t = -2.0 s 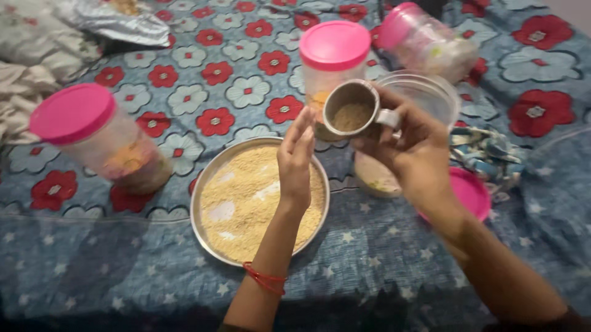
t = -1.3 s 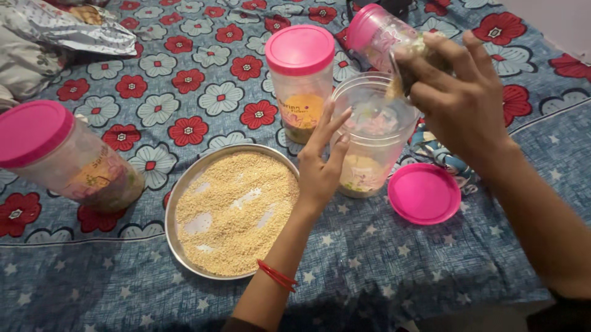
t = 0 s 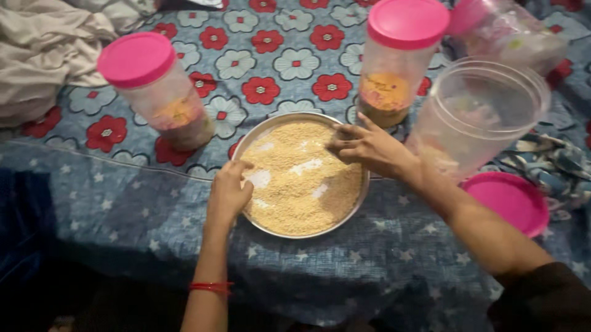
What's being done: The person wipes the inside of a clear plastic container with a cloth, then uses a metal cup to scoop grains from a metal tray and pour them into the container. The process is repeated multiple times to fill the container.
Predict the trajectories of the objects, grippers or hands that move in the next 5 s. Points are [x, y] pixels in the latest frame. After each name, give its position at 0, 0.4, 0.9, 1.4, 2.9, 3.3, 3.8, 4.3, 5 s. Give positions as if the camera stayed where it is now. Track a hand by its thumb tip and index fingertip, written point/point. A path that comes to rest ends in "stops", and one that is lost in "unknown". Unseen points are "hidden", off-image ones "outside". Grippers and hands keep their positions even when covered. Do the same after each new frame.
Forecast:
small metal cup with handle: [340, 145] [340, 171] [321, 200] [307, 209] [319, 178] [401, 122] [560, 67] [546, 47] [422, 137]
left hand: [249, 181]/[250, 165] [250, 211]/[252, 200] [275, 222]/[276, 209] [270, 222]/[272, 204] [291, 180]/[292, 172] [363, 139]/[369, 130] [440, 124]/[441, 94] [438, 131]/[438, 98] [341, 134]/[337, 118]
right hand: [346, 161]/[332, 154] [349, 176]/[336, 176] [332, 209]/[313, 197] [318, 221]/[300, 201] [326, 197]/[335, 189] [402, 158]/[424, 124] [546, 96]/[566, 98] [519, 74]/[533, 86] [426, 166]/[435, 165]

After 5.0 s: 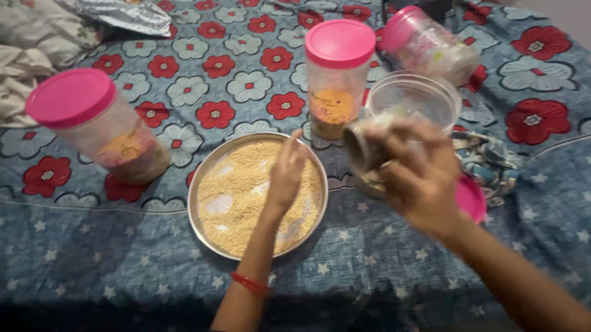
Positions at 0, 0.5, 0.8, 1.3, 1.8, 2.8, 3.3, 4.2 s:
small metal cup with handle: [372, 144] [305, 175] [291, 163] [249, 173] [270, 174] [297, 186] [281, 187] [447, 70]
left hand: [303, 147]/[299, 132] [205, 182]/[205, 177] [210, 174]/[210, 173] [229, 163]/[245, 160] [199, 181]/[217, 168] [237, 180]/[255, 173] [221, 178]/[241, 165] [367, 117]/[374, 101]
right hand: [379, 170]/[387, 169] [306, 183]/[306, 168] [291, 174]/[289, 158] [259, 178]/[255, 169] [280, 183]/[276, 175] [303, 196]/[302, 183] [287, 196]/[285, 179] [435, 99]/[454, 101]

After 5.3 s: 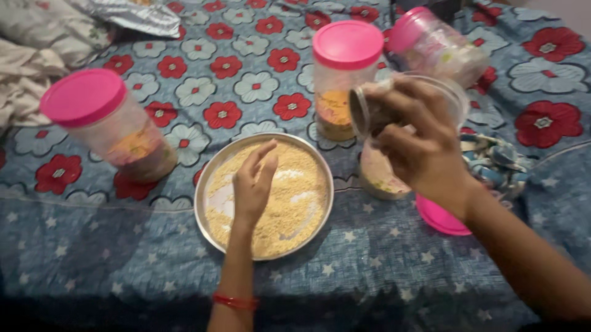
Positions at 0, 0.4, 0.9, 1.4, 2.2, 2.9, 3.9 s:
small metal cup with handle: [377, 108] [296, 178] [277, 202] [253, 216] [343, 134] [464, 70] [404, 95]
left hand: [278, 164]/[278, 148] [226, 221]/[226, 211] [236, 226]/[240, 213] [247, 227]/[245, 216] [294, 165]/[296, 156] [412, 158]/[408, 122] [315, 160]/[299, 138]
right hand: [369, 133]/[379, 138] [310, 186]/[297, 182] [288, 210]/[276, 203] [266, 228]/[253, 218] [347, 157]/[357, 125] [451, 104]/[461, 96] [384, 133]/[426, 123]

